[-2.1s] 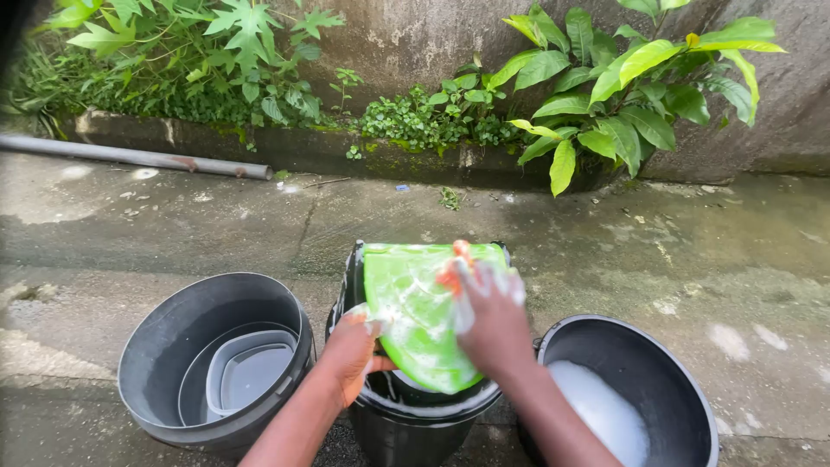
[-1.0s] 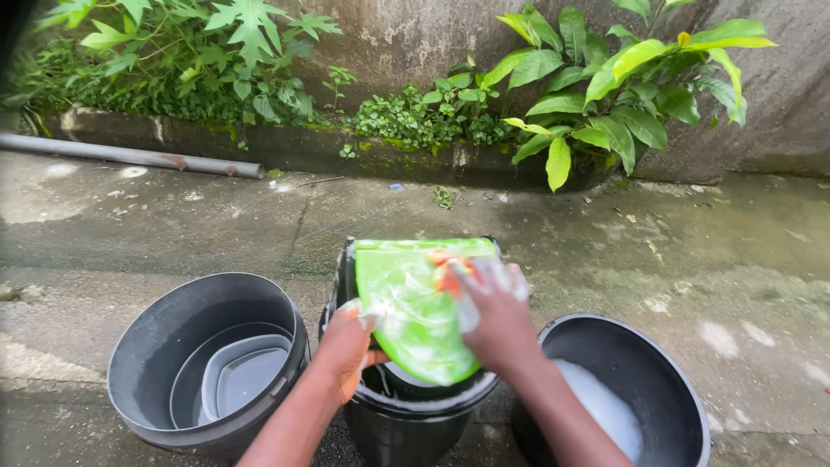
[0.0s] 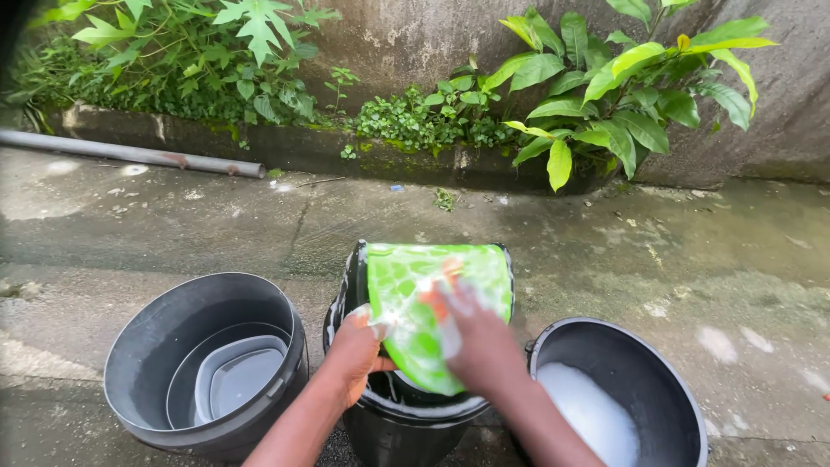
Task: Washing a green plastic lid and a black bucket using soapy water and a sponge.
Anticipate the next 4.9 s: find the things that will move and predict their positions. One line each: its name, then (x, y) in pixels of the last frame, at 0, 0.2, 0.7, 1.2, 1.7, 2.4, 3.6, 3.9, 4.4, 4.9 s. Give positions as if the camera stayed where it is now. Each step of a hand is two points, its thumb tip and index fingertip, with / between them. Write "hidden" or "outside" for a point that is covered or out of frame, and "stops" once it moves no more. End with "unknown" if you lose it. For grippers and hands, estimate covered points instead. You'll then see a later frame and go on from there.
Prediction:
green plastic lid: (428, 311) (412, 300) (413, 292) (414, 290) (448, 305) (434, 300) (401, 283) stops
orange mesh sponge: (441, 289) (428, 284) (456, 267) (429, 283) (405, 280) (391, 293) (476, 300) (476, 303) (481, 293) (484, 309)
left hand: (391, 324)/(401, 310) (378, 311)/(389, 299) (374, 312)/(384, 296) (381, 315)/(388, 303) (406, 336)/(414, 316) (380, 317)/(388, 302) (356, 309)/(358, 296) (353, 308)/(356, 296) (353, 306)/(354, 297) (349, 300)/(354, 289)
right hand: (451, 342)/(438, 278) (449, 321)/(433, 274) (465, 308)/(461, 254) (439, 324)/(431, 276) (416, 321)/(405, 272) (404, 336)/(391, 293) (471, 334)/(494, 282) (479, 315)/(488, 286) (486, 286)/(490, 273) (416, 363)/(423, 331)

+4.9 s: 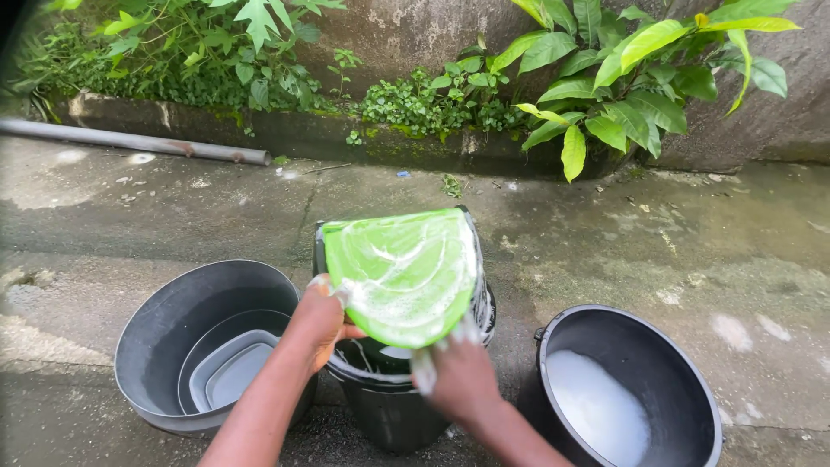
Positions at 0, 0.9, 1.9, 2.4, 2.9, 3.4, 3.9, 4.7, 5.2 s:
green plastic lid: (402, 275) (405, 276) (429, 289) (426, 284) (427, 277) (432, 279) (432, 275) (431, 278) (439, 281)
orange mesh sponge: (486, 300) (491, 328) (486, 279) (425, 312) (428, 296) (407, 292) (377, 309) (417, 303) (418, 301)
left hand: (349, 291)/(355, 280) (355, 294)/(366, 282) (372, 329)/(384, 323) (358, 314)/(375, 306) (355, 307)/(383, 300) (360, 308)/(379, 302) (348, 294)/(389, 294) (352, 296)/(380, 287) (362, 299)/(382, 292)
right hand: (417, 355)/(423, 323) (483, 334)/(469, 316) (490, 243)/(507, 225) (424, 353)/(409, 325) (422, 322)/(426, 297) (421, 325)/(415, 293) (393, 341)/(373, 321) (442, 351)/(435, 308) (441, 352)/(432, 302)

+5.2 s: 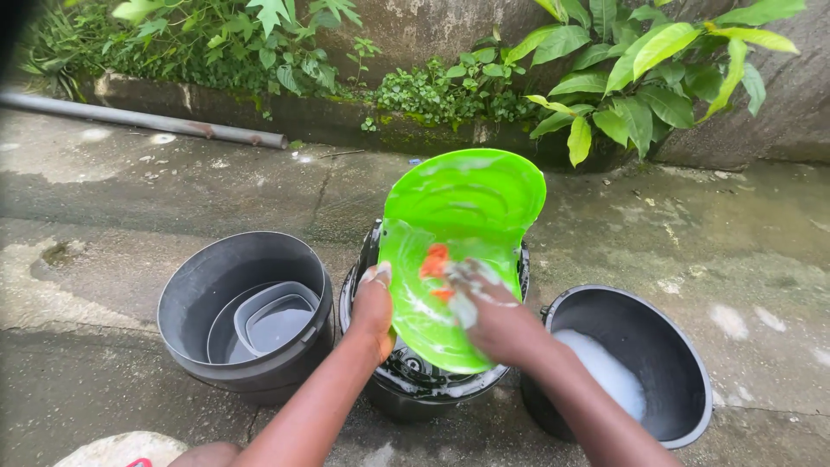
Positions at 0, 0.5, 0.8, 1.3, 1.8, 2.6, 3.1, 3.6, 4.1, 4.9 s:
orange mesh sponge: (438, 270) (474, 283) (399, 294) (400, 285) (420, 253) (452, 254) (433, 279) (407, 259) (398, 280) (415, 291)
left hand: (386, 267)/(403, 263) (379, 263)/(400, 255) (381, 272)/(398, 265) (381, 268)/(407, 263) (412, 288)/(413, 269) (396, 281)/(401, 268) (371, 255)/(410, 255) (367, 246)/(416, 245) (359, 242)/(420, 254) (353, 241)/(397, 258)
right hand: (459, 316)/(451, 271) (508, 332)/(481, 290) (432, 334)/(413, 298) (412, 322)/(393, 285) (442, 288)/(435, 258) (449, 280)/(455, 264) (436, 288)/(437, 266) (423, 292)/(417, 268) (402, 313)/(399, 298) (442, 357)/(424, 304)

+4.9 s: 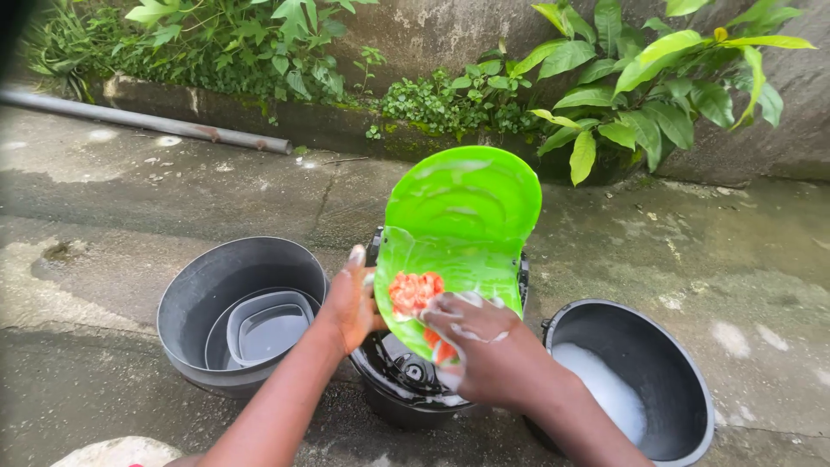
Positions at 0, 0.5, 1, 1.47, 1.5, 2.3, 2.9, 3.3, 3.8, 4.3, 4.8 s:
green plastic lid: (456, 249) (466, 214) (504, 211) (515, 208) (525, 208) (544, 246) (539, 236) (540, 229) (527, 221) (514, 235) (507, 249)
orange mesh sponge: (420, 301) (457, 268) (454, 257) (507, 215) (517, 211) (621, 207) (612, 222) (594, 235) (573, 250) (552, 266) (530, 271)
black plastic lid frame: (437, 330) (433, 317) (454, 317) (455, 314) (457, 313) (452, 309) (457, 305) (462, 306) (451, 298) (450, 297) (443, 303)
left hand: (359, 249)/(402, 267) (398, 337)/(373, 326) (414, 347)/(424, 332) (431, 377)/(451, 368) (428, 374)/(446, 367) (421, 365)/(419, 343) (432, 363)/(429, 331) (481, 357)/(472, 326) (456, 341)/(446, 312) (458, 341)/(442, 291) (452, 318)/(431, 267)
right hand: (445, 368)/(428, 314) (462, 311)/(466, 266) (464, 293)/(462, 257) (499, 234)/(510, 206) (507, 229)/(520, 200) (586, 214)/(585, 199) (582, 215)/(587, 201) (576, 210)/(601, 192) (547, 211)/(562, 191) (556, 221)/(551, 215) (541, 230)/(534, 221)

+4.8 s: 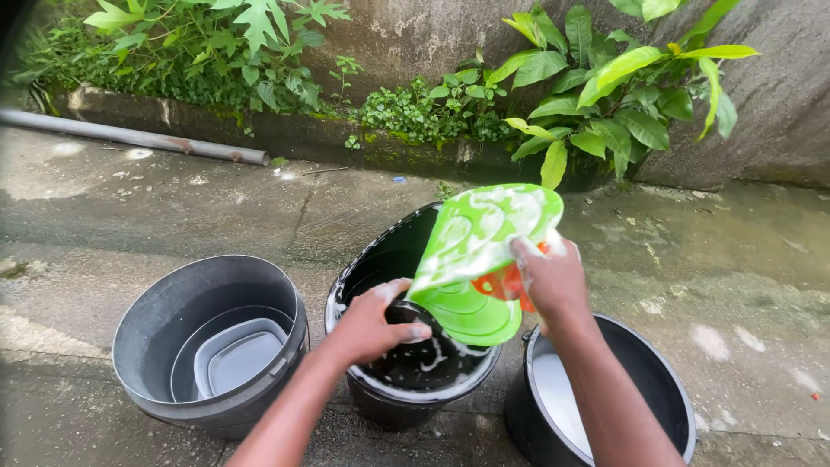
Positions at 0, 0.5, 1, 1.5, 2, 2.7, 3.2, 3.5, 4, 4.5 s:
green plastic lid: (482, 259) (458, 269) (457, 276) (457, 274) (460, 270) (444, 286) (407, 288) (420, 267) (413, 263) (424, 254)
orange mesh sponge: (506, 282) (463, 274) (386, 302) (391, 290) (406, 306) (485, 285) (468, 314) (483, 303) (481, 293) (370, 308)
black plastic lid frame: (415, 318) (410, 326) (414, 340) (415, 338) (421, 334) (420, 339) (401, 340) stops
left hand: (427, 331)/(407, 279) (389, 282)/(394, 266) (386, 271)/(381, 267) (378, 274)/(380, 270) (386, 269)/(385, 262) (388, 272)/(386, 265) (362, 241)/(350, 236) (360, 255)/(327, 259) (367, 309)/(370, 312) (363, 312)/(374, 307)
right hand: (515, 240)/(509, 231) (490, 232)/(474, 238) (399, 337)/(395, 303) (400, 345)/(389, 307) (406, 352)/(405, 311) (480, 296)/(491, 266) (456, 313)/(475, 291) (481, 292)/(477, 285) (482, 296)/(496, 259) (377, 329)/(378, 297)

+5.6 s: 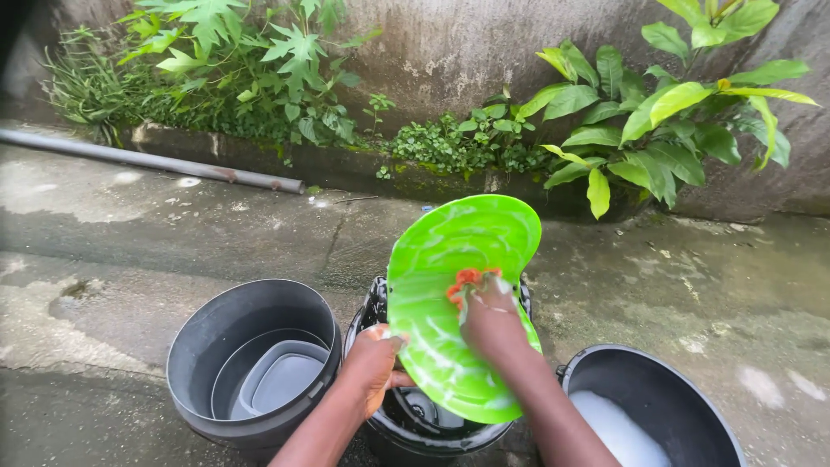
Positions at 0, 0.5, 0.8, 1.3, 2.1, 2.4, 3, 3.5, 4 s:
orange mesh sponge: (468, 285) (469, 299) (437, 320) (478, 315) (431, 314) (402, 327) (450, 308) (420, 335) (404, 329)
left hand: (406, 336)/(412, 329) (399, 336)/(411, 335) (400, 334)/(410, 333) (399, 334)/(411, 332) (398, 333)/(410, 331) (392, 325)/(412, 330) (393, 327)/(410, 328) (394, 332)/(408, 325) (402, 337)/(408, 326)
right hand: (468, 319)/(463, 305) (463, 330)/(462, 306) (443, 356)/(426, 327) (461, 345)/(466, 319) (433, 349)/(431, 316) (413, 350)/(408, 324) (444, 333)/(455, 308) (431, 362)/(426, 329) (418, 352)/(419, 317)

